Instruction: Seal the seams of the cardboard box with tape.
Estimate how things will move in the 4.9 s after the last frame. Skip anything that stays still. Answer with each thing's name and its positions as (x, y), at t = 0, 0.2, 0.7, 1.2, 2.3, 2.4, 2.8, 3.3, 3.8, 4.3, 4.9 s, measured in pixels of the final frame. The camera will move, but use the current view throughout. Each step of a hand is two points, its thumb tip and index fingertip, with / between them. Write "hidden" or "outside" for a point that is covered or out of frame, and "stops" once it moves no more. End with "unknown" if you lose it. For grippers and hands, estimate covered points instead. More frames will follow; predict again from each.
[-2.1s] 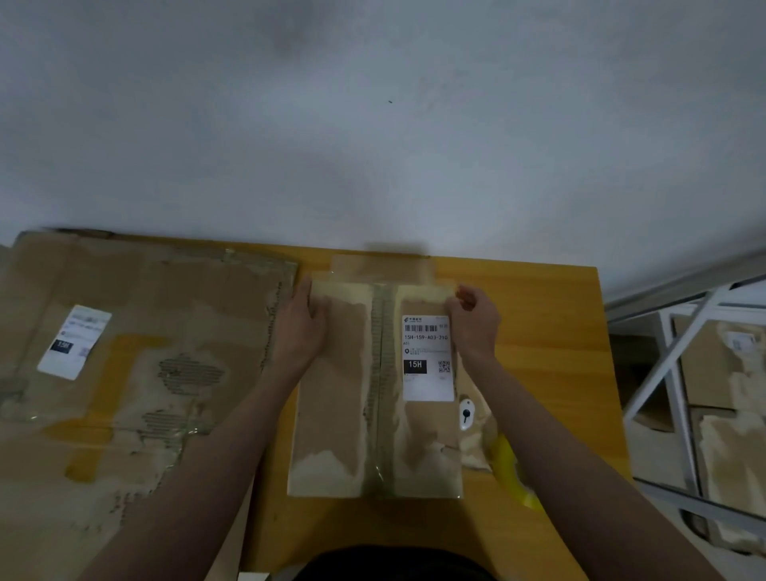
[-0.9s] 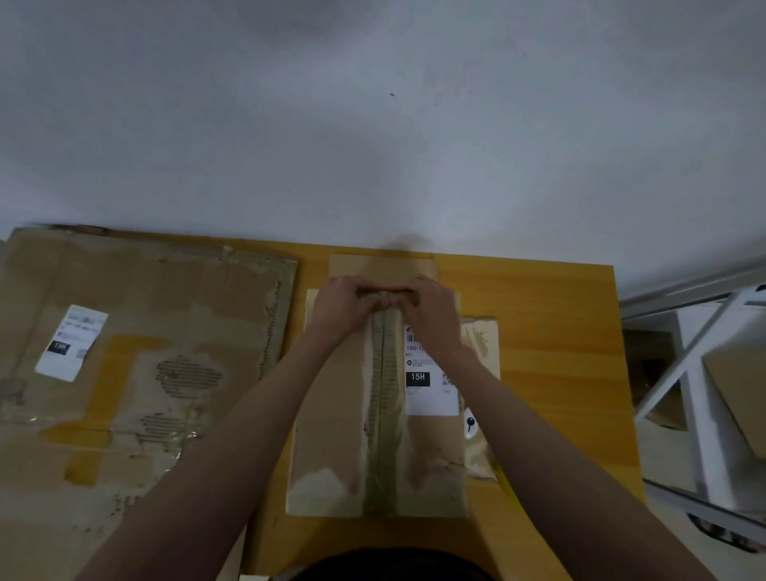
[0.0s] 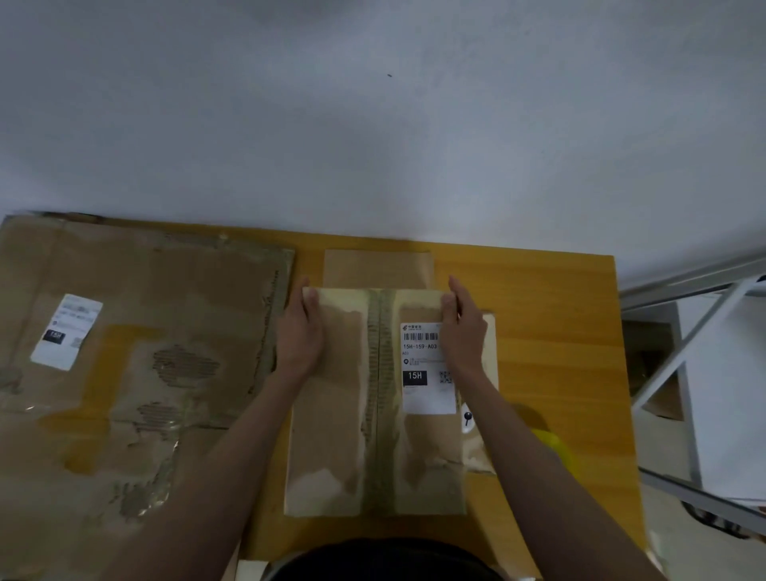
small cardboard box with shipping label: (378, 395) (378, 389) (374, 392) (371, 393) (375, 382) (376, 380) (347, 367) (363, 370) (394, 346) (397, 331) (391, 405)
small white box cutter: (468, 417) (468, 417) (467, 412) (515, 384) stops
left hand: (310, 289)/(307, 280) (310, 283)/(308, 274) (394, 317)/(380, 284) (396, 315)/(378, 284) (397, 327)/(370, 279) (397, 331)/(365, 279) (276, 329)/(222, 304) (323, 413)/(259, 389) (343, 362)/(321, 298) (360, 397)/(317, 324) (360, 469)/(319, 400)
right hand: (448, 293)/(452, 277) (449, 289)/(463, 271) (463, 418)/(467, 400) (507, 389)/(516, 375) (464, 501)/(454, 480) (474, 498)/(468, 481) (491, 400)/(509, 372) (446, 304)/(467, 273) (460, 385)/(495, 391) (456, 352)/(490, 326) (440, 436)/(473, 402)

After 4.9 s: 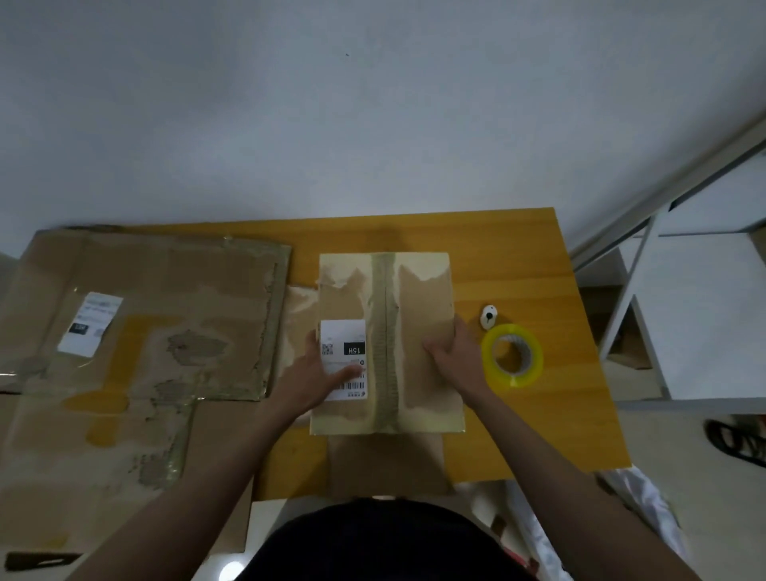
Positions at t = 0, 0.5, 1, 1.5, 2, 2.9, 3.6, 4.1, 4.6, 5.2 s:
yellow tape roll: (512, 355) (512, 355) (512, 351) (495, 312) (423, 272) (396, 229) (363, 217) (373, 216) (373, 222) (404, 222)
left hand: (363, 369)/(323, 330) (367, 369)/(352, 284) (368, 370)/(353, 290) (415, 289)/(416, 253) (407, 252)/(412, 244) (321, 231)/(322, 235) (325, 247)/(312, 250) (328, 248)/(304, 247) (352, 272)/(329, 240) (357, 273)/(333, 243)
right hand: (426, 340)/(450, 314) (439, 315)/(456, 291) (505, 376)/(498, 368) (486, 351)/(496, 332) (437, 323)/(440, 298) (384, 228)/(393, 219) (337, 230)/(367, 223) (378, 249)/(391, 212) (390, 240)/(400, 215) (424, 245)/(418, 211)

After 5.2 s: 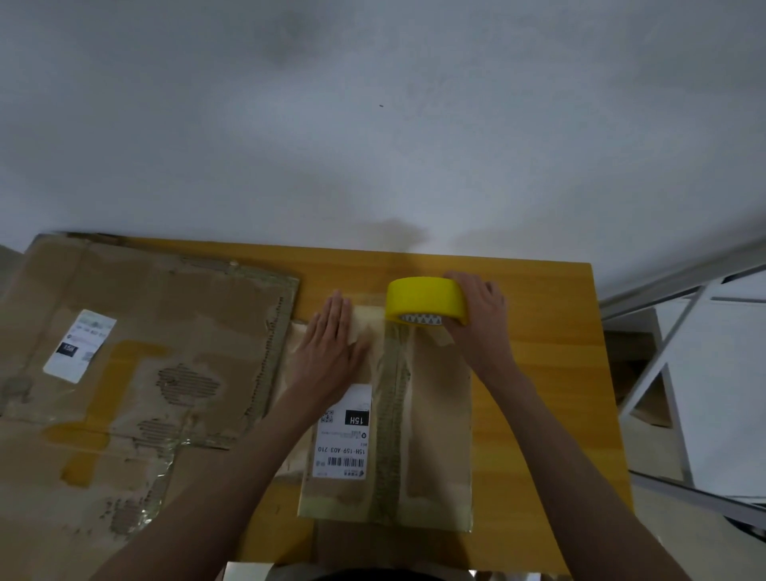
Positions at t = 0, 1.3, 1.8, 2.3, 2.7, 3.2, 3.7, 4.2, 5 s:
small cardboard box with shipping label: (388, 413) (399, 413) stops
yellow tape roll: (426, 302) (528, 311) (557, 318) (555, 330) (544, 336) (545, 341) (558, 346) stops
small white box cutter: (504, 384) (504, 384) (504, 384) (504, 384) (504, 384) (504, 384) (515, 382) (509, 340) (492, 327)
left hand: (367, 340)/(343, 298) (430, 340)/(408, 297) (455, 358)/(411, 298) (453, 360)/(427, 302) (494, 367)/(464, 303) (487, 372)/(464, 309) (488, 369)/(466, 309) (484, 366)/(463, 310) (477, 366)/(464, 310)
right hand: (444, 318)/(443, 280) (525, 320)/(522, 280) (546, 328)/(545, 291) (545, 345)/(546, 310) (526, 347)/(531, 320) (528, 361)/(536, 333) (511, 381)/(514, 372) (508, 334)/(511, 333) (489, 324)/(493, 321)

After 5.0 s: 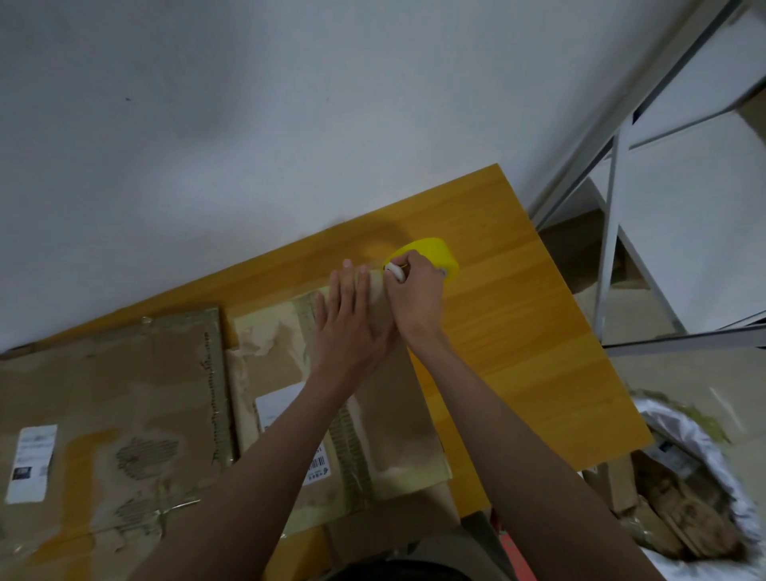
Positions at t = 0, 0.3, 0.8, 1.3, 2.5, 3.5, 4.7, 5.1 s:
small cardboard box with shipping label: (337, 398) (338, 397) (333, 396) (333, 394) (339, 415) (339, 415) (334, 414) (325, 403)
yellow tape roll: (424, 261) (424, 261) (424, 261) (432, 269) (466, 337) (488, 381) (504, 392) (492, 382)
small white box cutter: (395, 272) (397, 277) (437, 329) (439, 338) stops
left hand: (395, 317)/(359, 268) (393, 317)/(360, 269) (398, 318)/(359, 270) (400, 313)/(371, 266) (460, 317)/(445, 295) (445, 315)/(440, 307) (347, 330)/(335, 299) (325, 324)/(303, 288)
right hand: (389, 270)/(394, 266) (392, 276)/(396, 271) (439, 332)/(440, 324) (465, 275)/(447, 220) (427, 350)/(463, 327) (476, 351)/(486, 341) (467, 350)/(471, 340) (340, 318)/(332, 284)

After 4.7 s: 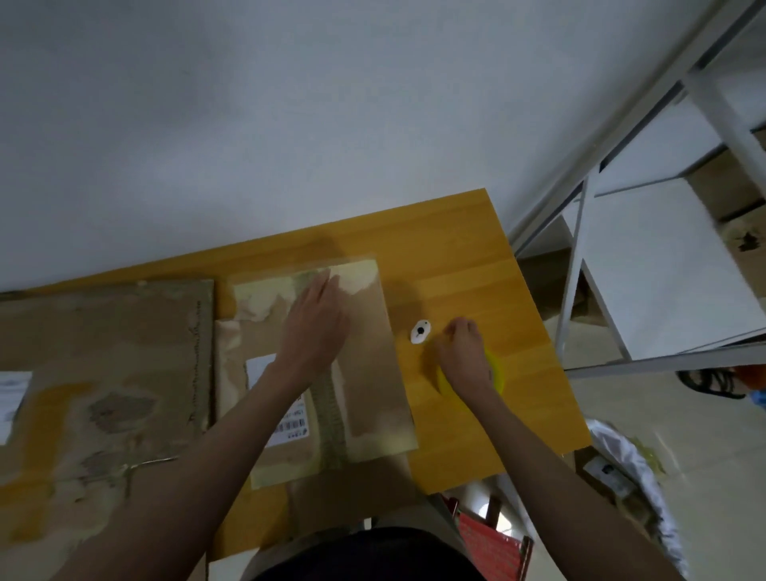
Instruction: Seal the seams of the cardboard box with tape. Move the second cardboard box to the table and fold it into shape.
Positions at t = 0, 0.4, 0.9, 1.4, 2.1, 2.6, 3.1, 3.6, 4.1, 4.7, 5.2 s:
small cardboard box with shipping label: (323, 369) (314, 362) (308, 358) (305, 359) (309, 362) (310, 359) (309, 360) (310, 364) (317, 372) (254, 426) (194, 418)
left hand: (341, 303)/(333, 276) (320, 298)/(305, 264) (246, 290)/(249, 280) (240, 290)/(245, 277) (306, 271)/(307, 270) (247, 291)/(241, 275) (265, 296)/(230, 280) (277, 291)/(233, 261) (288, 343)/(230, 332) (139, 254)/(159, 278) (150, 290)/(115, 265)
right hand: (442, 340)/(446, 332) (335, 295)/(331, 265) (357, 263)/(352, 259) (360, 260)/(358, 258) (312, 271)/(310, 272) (358, 264)/(358, 254) (365, 267)/(372, 255) (364, 266)/(375, 253) (375, 321)/(381, 309) (383, 233)/(363, 238) (361, 260)/(370, 228)

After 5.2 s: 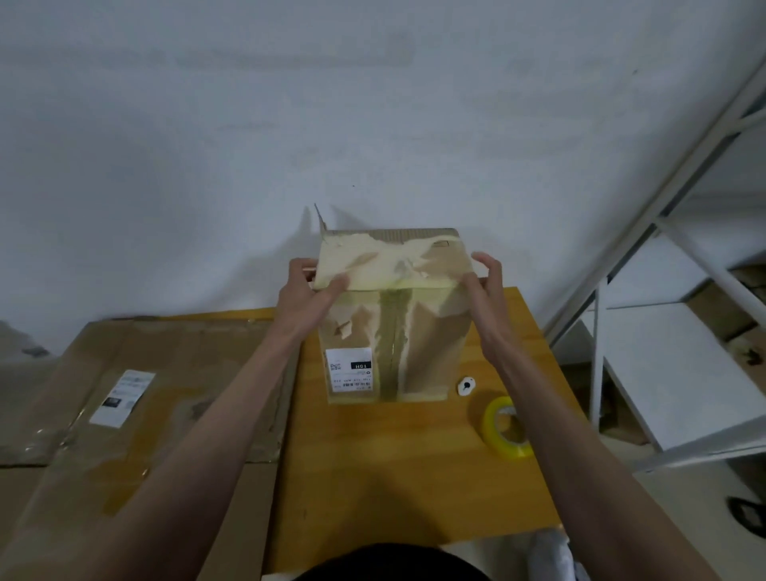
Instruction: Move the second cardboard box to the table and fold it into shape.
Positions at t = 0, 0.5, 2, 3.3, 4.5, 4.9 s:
small cardboard box with shipping label: (393, 314) (390, 369) (370, 370) (368, 381) (382, 360) (384, 357)
left hand: (345, 274)/(319, 264) (363, 402)/(316, 334) (279, 382)/(286, 354) (310, 423)/(283, 362) (335, 366)/(319, 334) (319, 347)/(305, 318)
right hand: (464, 271)/(467, 259) (432, 400)/(454, 339) (405, 433)/(420, 375) (375, 452)/(377, 404) (440, 331)/(447, 308) (428, 307)/(446, 278)

